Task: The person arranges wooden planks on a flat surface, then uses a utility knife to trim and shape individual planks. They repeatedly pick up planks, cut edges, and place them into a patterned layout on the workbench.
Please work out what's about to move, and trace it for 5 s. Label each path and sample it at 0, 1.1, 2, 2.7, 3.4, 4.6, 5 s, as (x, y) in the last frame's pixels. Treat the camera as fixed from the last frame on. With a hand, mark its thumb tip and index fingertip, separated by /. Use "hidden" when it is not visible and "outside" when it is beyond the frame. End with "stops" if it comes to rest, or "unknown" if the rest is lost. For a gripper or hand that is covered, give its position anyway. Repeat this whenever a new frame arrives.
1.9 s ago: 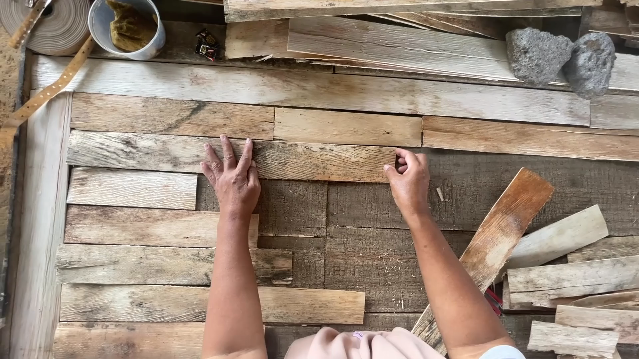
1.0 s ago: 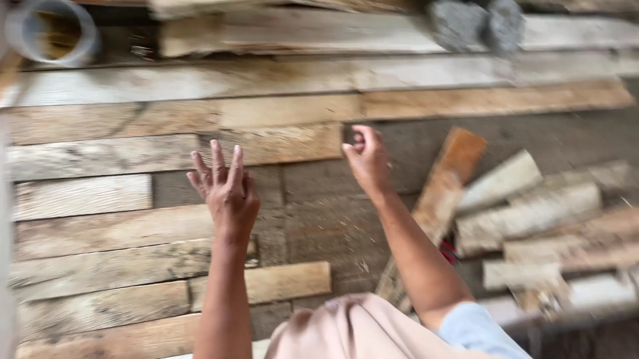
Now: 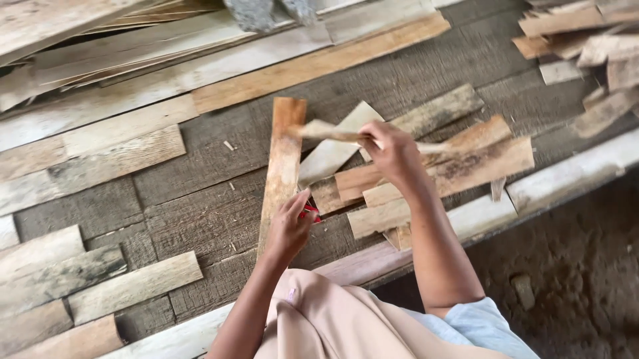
pale split wooden plank: (371, 139) (263, 184) (137, 189) (128, 190) (125, 191) (107, 200) (190, 201)
left hand: (315, 214)/(309, 191) (199, 203)/(185, 180) (53, 238)/(43, 223) (58, 224)/(38, 219) (55, 224)/(35, 219) (31, 232)/outside (58, 256)/(51, 233)
right hand: (359, 142)/(357, 138) (302, 134)/(303, 128) (201, 152)/(207, 151) (195, 162)/(198, 151) (197, 166)/(197, 155) (196, 175)/(197, 173) (242, 176)/(240, 172)

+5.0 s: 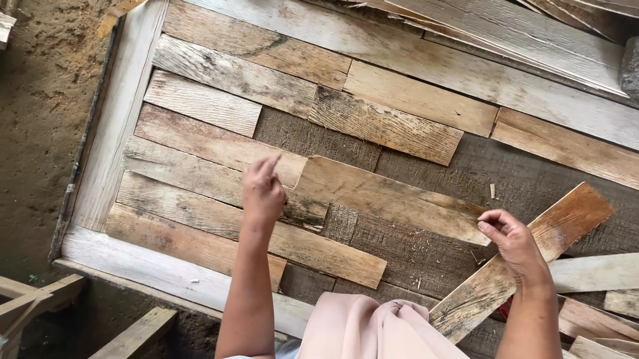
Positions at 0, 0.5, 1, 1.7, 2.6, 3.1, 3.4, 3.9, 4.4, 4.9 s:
pale split wooden plank: (393, 199) (397, 201) (403, 200) (398, 199) (404, 201) (437, 197) (452, 206) (461, 210) stops
long orange-stained plank: (519, 259) (519, 259) (519, 259) (519, 259) (519, 259) (519, 259) (519, 259) (542, 262) (483, 223) (486, 230)
red utility knife: (505, 307) (505, 307) (505, 307) (505, 307) (505, 307) (505, 307) (505, 307) (505, 307) (488, 282) (500, 305)
left hand: (272, 180)/(278, 154) (299, 187)/(299, 172) (309, 188)/(311, 168) (305, 187)/(307, 167) (308, 190)/(311, 161) (402, 217)/(427, 176) (426, 224)/(442, 187) (520, 258)/(515, 230) (482, 230)/(478, 218) (488, 233)/(477, 216)
right hand: (481, 229)/(479, 222) (474, 225)/(474, 220) (512, 227)/(516, 215) (480, 233)/(487, 236) (505, 236)/(513, 230) (518, 271)/(553, 273) (494, 287)/(549, 284) (496, 276)/(537, 265) (474, 290)/(489, 281) (484, 292)/(494, 275)

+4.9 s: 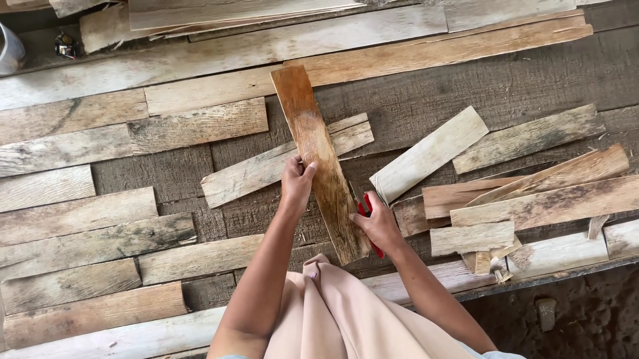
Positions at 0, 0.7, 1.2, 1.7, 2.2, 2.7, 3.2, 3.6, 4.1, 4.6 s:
red utility knife: (368, 217) (370, 221) (366, 219) (354, 153) (332, 141) (330, 141) (338, 162) (340, 156) (331, 146) (330, 145)
left hand: (314, 166)/(306, 157) (319, 178)/(302, 156) (324, 163)/(316, 135) (326, 165)/(316, 135) (323, 165)/(315, 134) (310, 170)/(316, 135) (320, 166)/(314, 135) (321, 167)/(314, 137) (319, 168)/(314, 135) (314, 170)/(315, 135)
right hand: (356, 215)/(364, 196) (360, 225)/(365, 211) (356, 226)/(362, 218) (348, 158)/(353, 162) (334, 152)/(338, 145) (330, 154)/(334, 150) (341, 176)/(343, 173) (344, 167)/(347, 165) (335, 158)/(337, 150) (333, 158)/(336, 152)

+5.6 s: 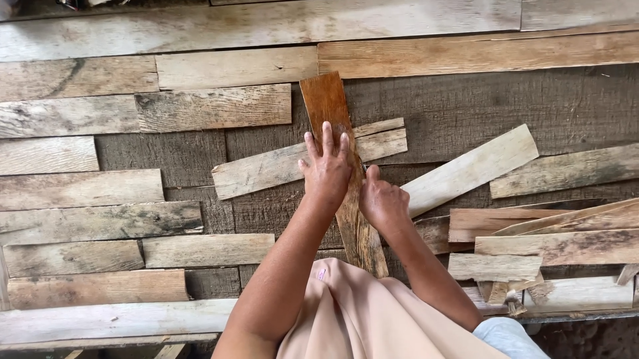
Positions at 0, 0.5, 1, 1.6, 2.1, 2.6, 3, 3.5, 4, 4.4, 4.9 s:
pale split wooden plank: (297, 164) (297, 164) (296, 165) (286, 166) (275, 170) (275, 169) (279, 182) (216, 146) (189, 145) (184, 146) (181, 148)
long orange-stained plank: (344, 176) (344, 176) (344, 176) (344, 176) (344, 176) (357, 188) (414, 195) (405, 179) stops
red utility knife: (365, 173) (376, 205) (400, 228) stops
small pale wood offcut: hidden hidden (374, 147) (454, 185) stops
thin wood sliver: hidden hidden hidden (382, 126) (416, 137) (431, 156) stops
left hand: (344, 172)/(343, 137) (350, 172)/(344, 139) (349, 172)/(345, 141) (349, 171)/(344, 139) (346, 169)/(342, 140) (300, 192)/(290, 152) (282, 204)/(286, 164) (143, 197)/(109, 165) (124, 176)/(117, 155) (121, 173)/(117, 157) (132, 164)/(110, 160)
right hand: (365, 186)/(370, 181) (370, 216)/(379, 212) (387, 137)/(396, 130) (414, 129)/(411, 119) (432, 151)/(434, 149) (342, 210)/(362, 169) (375, 186)/(401, 160) (277, 144)/(288, 131) (243, 140)/(254, 127) (238, 150)/(255, 130) (244, 154)/(253, 138)

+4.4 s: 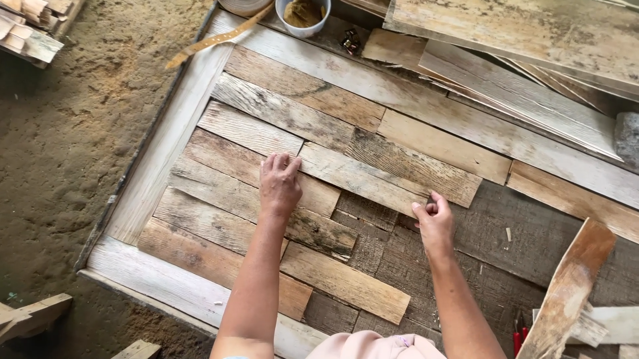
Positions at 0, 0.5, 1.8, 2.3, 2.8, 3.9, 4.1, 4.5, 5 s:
long orange-stained plank: (562, 299) (562, 299) (562, 299) (562, 299) (562, 299) (559, 322) (538, 317) (543, 324) (514, 308)
small pale wood offcut: (590, 328) (590, 328) (590, 328) (590, 328) (590, 328) (590, 328) (590, 328) (581, 295) (579, 291)
left hand: (294, 175)/(300, 162) (314, 174)/(300, 162) (361, 185)/(352, 158) (361, 186)/(353, 159) (365, 192)/(357, 164) outside/(529, 343) outside/(511, 333) outside/(519, 340) (508, 347)/(497, 328)
right hand: (413, 206)/(430, 196) (410, 211)/(422, 201) (386, 204)/(392, 185) (400, 213)/(413, 194) (469, 227)/(478, 215) (558, 344)/(557, 331) (564, 331)/(561, 319) (571, 302)/(579, 299) (562, 297)/(575, 291)

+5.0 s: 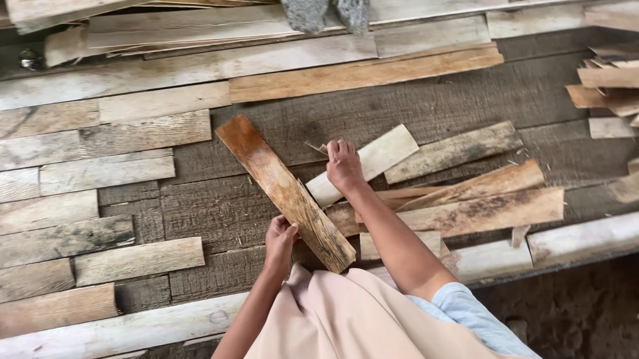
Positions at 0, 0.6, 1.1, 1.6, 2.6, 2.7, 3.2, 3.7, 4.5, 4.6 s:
long orange-stained plank: (286, 193) (286, 189) (286, 208) (310, 198) (351, 188) stops
dark speckled wooden plank: (453, 153) (453, 153) (454, 149) (457, 153) (287, 177) (278, 180) (254, 214) (212, 196) (191, 193) (191, 193)
left hand: (296, 226)/(290, 216) (296, 227)/(283, 211) (296, 244)/(287, 227) (318, 230)/(307, 212) (283, 206)/(278, 196) (274, 210)/(269, 200) (204, 225)/(211, 201) (159, 208)/(162, 207) (102, 226)/(98, 203) (108, 220)/(101, 202)
right hand: (331, 162)/(333, 152) (460, 222)/(473, 212) (434, 167)/(421, 143) (428, 177)/(425, 159) (342, 204)/(332, 182) (325, 222)/(318, 191) (304, 213)/(287, 202) (267, 214)/(253, 178) (239, 202)/(225, 171) (238, 201)/(224, 171)

